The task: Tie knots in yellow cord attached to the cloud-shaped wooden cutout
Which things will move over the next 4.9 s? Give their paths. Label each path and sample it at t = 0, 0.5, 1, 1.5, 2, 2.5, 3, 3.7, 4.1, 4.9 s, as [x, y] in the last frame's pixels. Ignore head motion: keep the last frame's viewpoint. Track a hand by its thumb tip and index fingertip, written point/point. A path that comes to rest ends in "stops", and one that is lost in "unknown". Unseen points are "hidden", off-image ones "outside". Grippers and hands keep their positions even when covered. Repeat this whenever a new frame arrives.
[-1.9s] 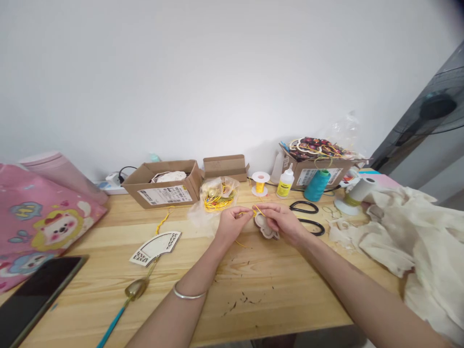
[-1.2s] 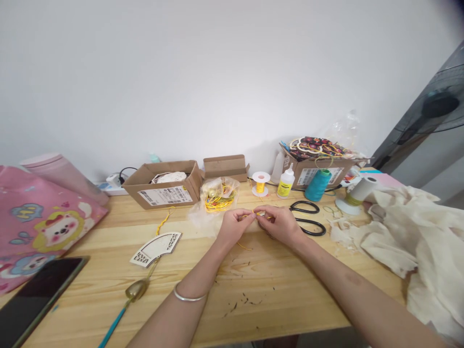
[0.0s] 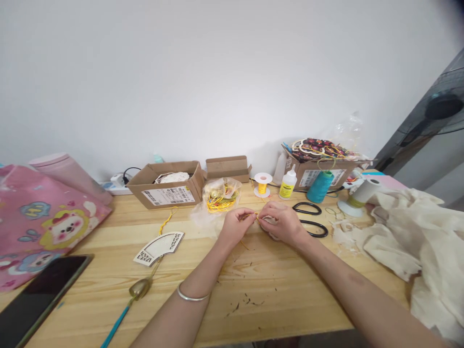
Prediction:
right hand: [262, 219]/[259, 220] [262, 218]/[258, 219] [262, 219]/[258, 218] [261, 217]/[254, 215] [262, 218]/[260, 219] [307, 206]/[297, 239] [259, 221]/[261, 223] [262, 218]/[258, 222] [265, 215]/[261, 219] [260, 219]/[256, 221]

